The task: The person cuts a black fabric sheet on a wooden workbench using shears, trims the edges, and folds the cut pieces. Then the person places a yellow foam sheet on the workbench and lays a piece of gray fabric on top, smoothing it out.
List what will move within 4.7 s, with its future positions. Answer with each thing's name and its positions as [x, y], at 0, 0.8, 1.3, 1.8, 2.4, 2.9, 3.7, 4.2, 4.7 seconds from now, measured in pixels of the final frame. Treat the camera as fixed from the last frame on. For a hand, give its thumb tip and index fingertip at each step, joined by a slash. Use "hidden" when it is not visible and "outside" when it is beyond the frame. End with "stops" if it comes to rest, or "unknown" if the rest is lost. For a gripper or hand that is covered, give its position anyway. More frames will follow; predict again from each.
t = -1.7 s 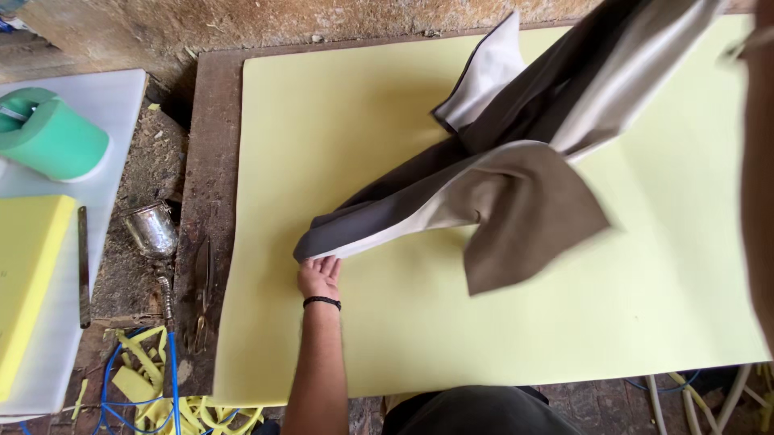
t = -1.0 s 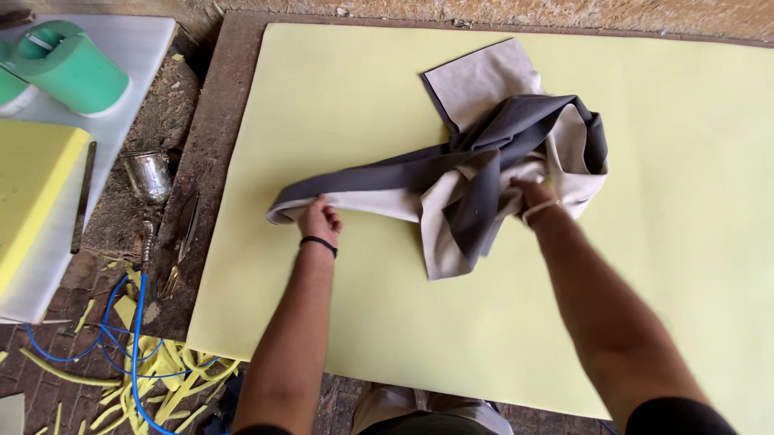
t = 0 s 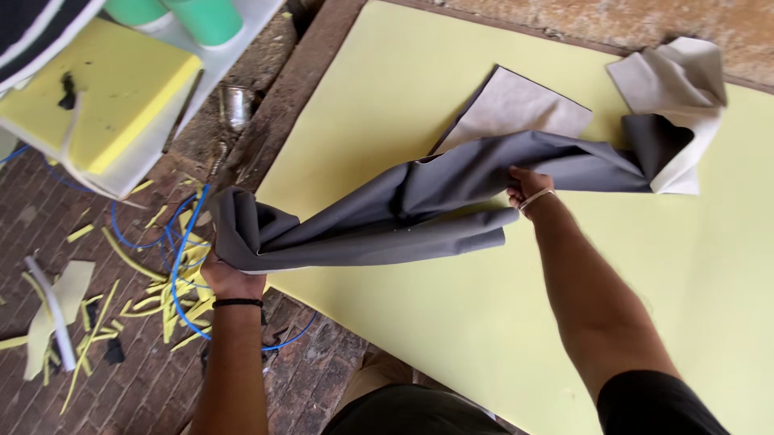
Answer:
gray fabric strip with dark backing: [339, 236] [377, 241] [406, 211] [394, 186] [464, 180] [521, 295] [491, 277] [499, 187] [501, 229]
gray fabric strip with dark backing: [629, 139] [632, 131] [632, 143] [681, 100] [650, 140] stops
left hand: [216, 233]/[229, 208] [317, 218]/[304, 223] [438, 210]/[440, 191] [369, 176]/[365, 175] [357, 260]/[364, 241] [383, 236]/[373, 216] [412, 260]/[414, 251] [304, 138]/[308, 122] [326, 133]/[330, 128]
right hand: [510, 165]/[509, 172] [488, 196]/[499, 171] [496, 226]/[496, 220] [647, 96]/[653, 108] [697, 200]/[688, 223] [596, 323]/[587, 324] [505, 263]/[506, 268] [701, 246]/[713, 255] unknown

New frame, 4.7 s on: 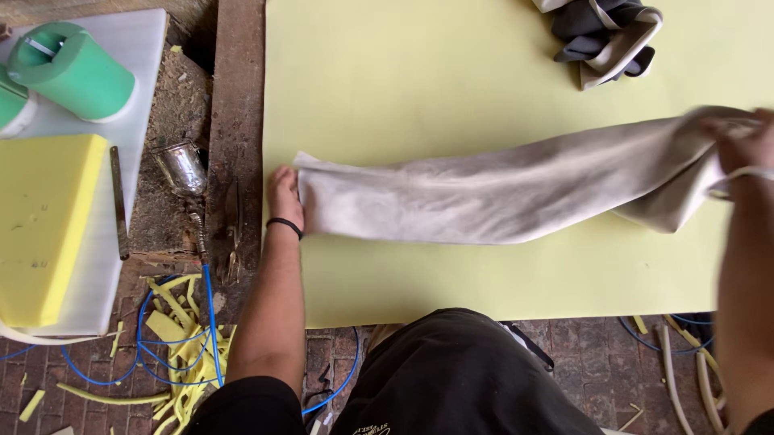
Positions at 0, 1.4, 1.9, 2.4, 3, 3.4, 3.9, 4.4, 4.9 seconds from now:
gray fabric strip with dark backing: [544, 181] [474, 231] [461, 255] [466, 249] [490, 249] [510, 241] [554, 258] [547, 255] [585, 285]
left hand: [302, 176]/[301, 168] [292, 242]/[282, 245] [275, 274]/[264, 279] [274, 275]/[263, 277] [308, 242]/[296, 218] [417, 296]/[414, 258] [444, 295]/[440, 258] [485, 290]/[480, 253] [472, 295]/[465, 259]

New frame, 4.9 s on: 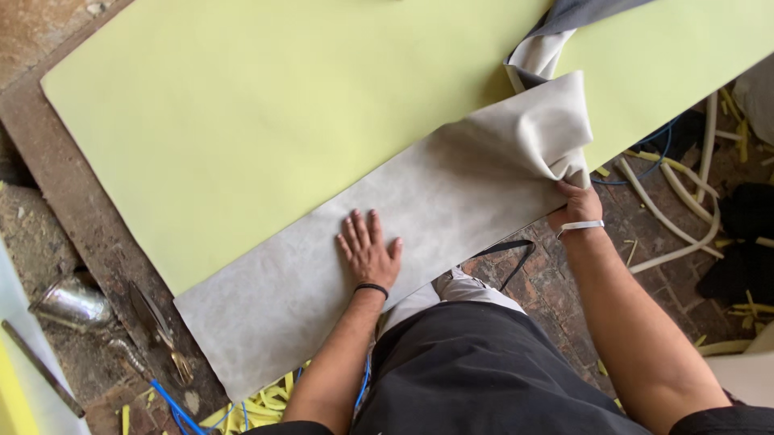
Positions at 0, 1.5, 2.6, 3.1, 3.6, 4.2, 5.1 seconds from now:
gray fabric strip with dark backing: [484, 163] [563, 135] [664, 86] [724, 52] [696, 59] [757, 9] [744, 19]
left hand: [398, 237]/[370, 209] [553, 155]/[522, 129] [590, 131]/[546, 135] [703, 103]/[652, 109] [731, 93]/[708, 102] outside/[769, 47] [761, 69]/[740, 79]
right hand: [556, 174]/[561, 155] outside outside outside outside outside outside

